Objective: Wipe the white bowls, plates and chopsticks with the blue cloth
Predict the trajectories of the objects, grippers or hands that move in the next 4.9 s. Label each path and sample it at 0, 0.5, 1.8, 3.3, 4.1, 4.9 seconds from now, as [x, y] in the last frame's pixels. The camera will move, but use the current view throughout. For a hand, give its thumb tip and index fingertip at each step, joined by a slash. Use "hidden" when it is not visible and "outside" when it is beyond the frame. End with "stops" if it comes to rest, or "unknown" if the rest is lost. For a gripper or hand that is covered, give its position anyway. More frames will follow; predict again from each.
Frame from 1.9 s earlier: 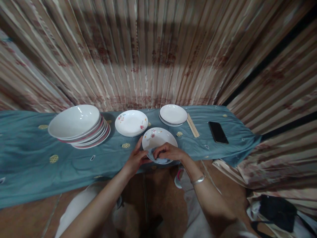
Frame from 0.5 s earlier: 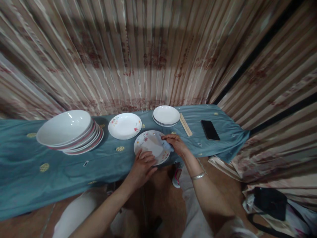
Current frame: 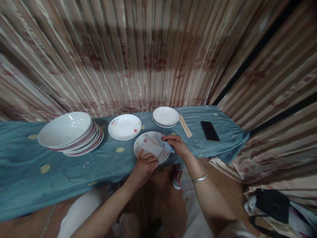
blue cloth: [167, 146] [169, 137] [141, 131] [144, 155] [134, 143] [136, 131]
white floral plate: [152, 147] [151, 146] [143, 140] [138, 141] [139, 139] [141, 141]
left hand: [157, 165]/[162, 165] [157, 160]/[161, 160] [134, 140]/[136, 140] [128, 137]/[131, 134] [125, 137]/[130, 138] [127, 137]/[132, 134]
right hand: [165, 142]/[161, 141] [173, 135]/[169, 131] [141, 141]/[139, 128] [140, 164]/[151, 152] [131, 165]/[124, 150] [138, 139]/[135, 127]

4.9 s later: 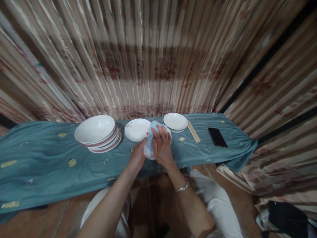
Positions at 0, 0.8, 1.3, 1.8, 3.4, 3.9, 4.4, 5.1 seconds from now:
blue cloth: [154, 133] [162, 137] [163, 141] [155, 149] [170, 137] [173, 142] stops
left hand: [147, 137]/[149, 136] [148, 138]/[149, 139] [147, 138]/[149, 139] [147, 138]/[149, 139] [149, 140]/[151, 140] [151, 140]/[152, 140] [153, 140]/[156, 139] [151, 141]/[150, 140]
right hand: [155, 139]/[152, 129] [163, 142]/[168, 131] [160, 149]/[167, 138] [151, 161]/[157, 147] [174, 136]/[171, 130] [176, 142]/[173, 136] unknown

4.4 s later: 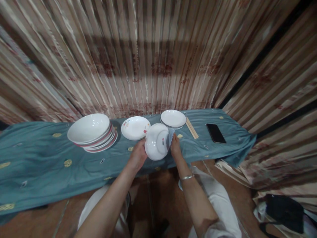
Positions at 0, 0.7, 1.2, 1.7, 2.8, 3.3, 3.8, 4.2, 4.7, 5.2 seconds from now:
blue cloth: [170, 140] [169, 142] [166, 152] [154, 163] [156, 146] [161, 142] [161, 153] [152, 146] [155, 138] [156, 137]

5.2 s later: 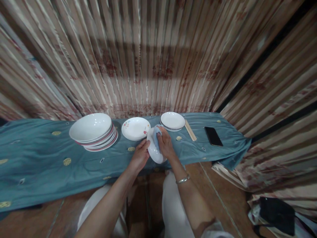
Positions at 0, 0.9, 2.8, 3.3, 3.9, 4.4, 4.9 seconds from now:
blue cloth: [157, 138] hidden [180, 161] [179, 167] [181, 150] [179, 135] [177, 132]
white floral plate: [158, 144] [158, 145] [170, 145] [170, 147] [175, 131] [174, 121] [174, 120]
left hand: [153, 140]/[153, 138] [153, 140]/[152, 138] [173, 158]/[180, 159] [175, 164]/[180, 162] [173, 146]/[159, 129] [172, 135]/[162, 124] [173, 133]/[165, 123]

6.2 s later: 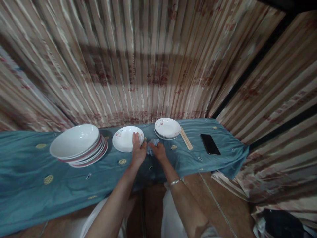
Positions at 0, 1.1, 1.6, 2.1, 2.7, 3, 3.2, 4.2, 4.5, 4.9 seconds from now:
blue cloth: [152, 146] [145, 141] [154, 144] [163, 155] [158, 157] [157, 159] [155, 165] [149, 143] [156, 144] [163, 154]
white floral plate: [128, 138] [130, 139] [133, 141] [141, 151] [153, 160] stops
left hand: [145, 141]/[138, 132] [128, 150]/[115, 143] [126, 154]/[115, 145] [136, 163]/[135, 153] [147, 170]/[147, 160] [146, 169]/[144, 155] [146, 170]/[142, 153] [149, 172]/[141, 153] stops
right hand: [148, 143]/[150, 148] [143, 141]/[146, 141] [150, 144]/[151, 147] [158, 152]/[158, 157] [158, 164]/[160, 152] [162, 166]/[155, 161] [160, 169]/[153, 169] [150, 154]/[147, 143] [157, 155]/[155, 146] [163, 164]/[162, 163]

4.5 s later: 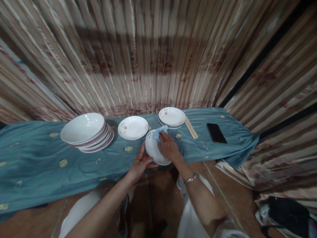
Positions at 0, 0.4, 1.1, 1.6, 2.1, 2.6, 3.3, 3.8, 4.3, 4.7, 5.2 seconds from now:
blue cloth: [159, 133] [167, 142] [159, 158] [151, 148] [157, 140] [165, 145] [159, 158] [153, 152] [156, 143] [159, 154] [153, 143]
right hand: [161, 143]/[159, 135] [167, 151]/[166, 151] [162, 162]/[156, 159] [154, 155]/[147, 147] [157, 144]/[155, 135] [167, 150]/[165, 147] [160, 162]/[158, 162] [155, 156]/[153, 158] [159, 149]/[156, 143] [160, 158]/[159, 154] [154, 146]/[150, 140]

